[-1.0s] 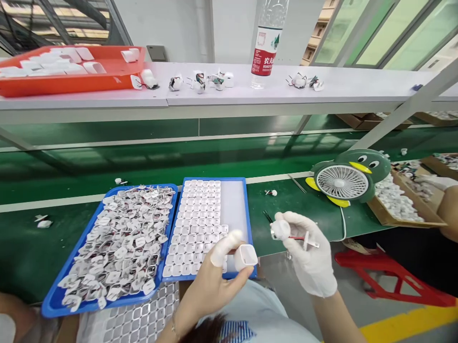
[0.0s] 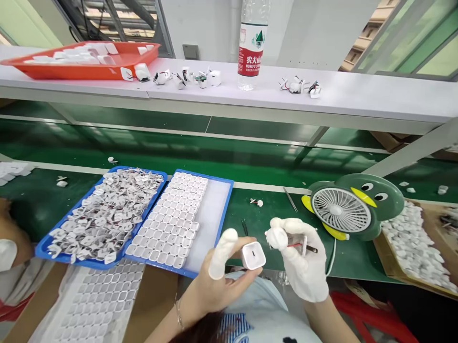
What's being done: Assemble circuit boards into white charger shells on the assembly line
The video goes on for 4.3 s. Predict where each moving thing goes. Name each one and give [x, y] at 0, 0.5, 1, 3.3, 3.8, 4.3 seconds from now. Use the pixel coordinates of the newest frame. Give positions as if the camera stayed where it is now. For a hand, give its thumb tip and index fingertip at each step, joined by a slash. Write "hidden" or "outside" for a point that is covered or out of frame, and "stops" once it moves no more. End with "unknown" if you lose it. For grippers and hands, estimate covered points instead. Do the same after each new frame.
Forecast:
white charger shell: [253, 255] [269, 259] [265, 249] [282, 253] stops
circuit board with wired plug cap: [277, 238] [290, 260] [280, 248] [284, 254] stops
left hand: [253, 267]/[255, 244] [271, 268]/[277, 244] [266, 257]/[272, 234] [282, 267]/[287, 239] [276, 267]/[284, 238] [274, 266]/[283, 240]
right hand: [283, 246]/[288, 230] [296, 265]/[302, 252] [293, 249]/[281, 239] [324, 286]/[311, 295] [307, 262]/[310, 270] [315, 269]/[313, 279]

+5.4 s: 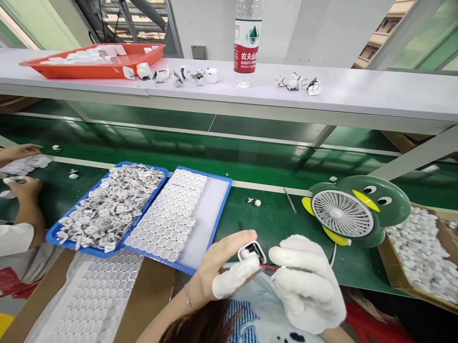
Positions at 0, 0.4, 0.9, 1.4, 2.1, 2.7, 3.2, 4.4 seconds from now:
white charger shell: [251, 254] [249, 245] [209, 206] [194, 218] [199, 220] [230, 219] stops
circuit board with wired plug cap: [253, 253] [251, 245] hidden hidden [187, 210] [219, 204] stops
black tweezers: [240, 225] [240, 225] [240, 225] [240, 225] [243, 229] [253, 237] [251, 230] [249, 233]
left hand: [255, 269]/[260, 258] [260, 257]/[256, 242] [203, 197]/[208, 198] [184, 209]/[190, 212] [191, 218]/[196, 212] [225, 210]/[231, 211] [226, 211]/[228, 209] [228, 211]/[232, 214]
right hand: [285, 272]/[278, 282] [278, 265]/[273, 247] [262, 254]/[255, 231] [236, 246]/[228, 238] [241, 221]/[241, 221] [266, 249]/[253, 229] [262, 243]/[251, 227] [259, 243]/[249, 225]

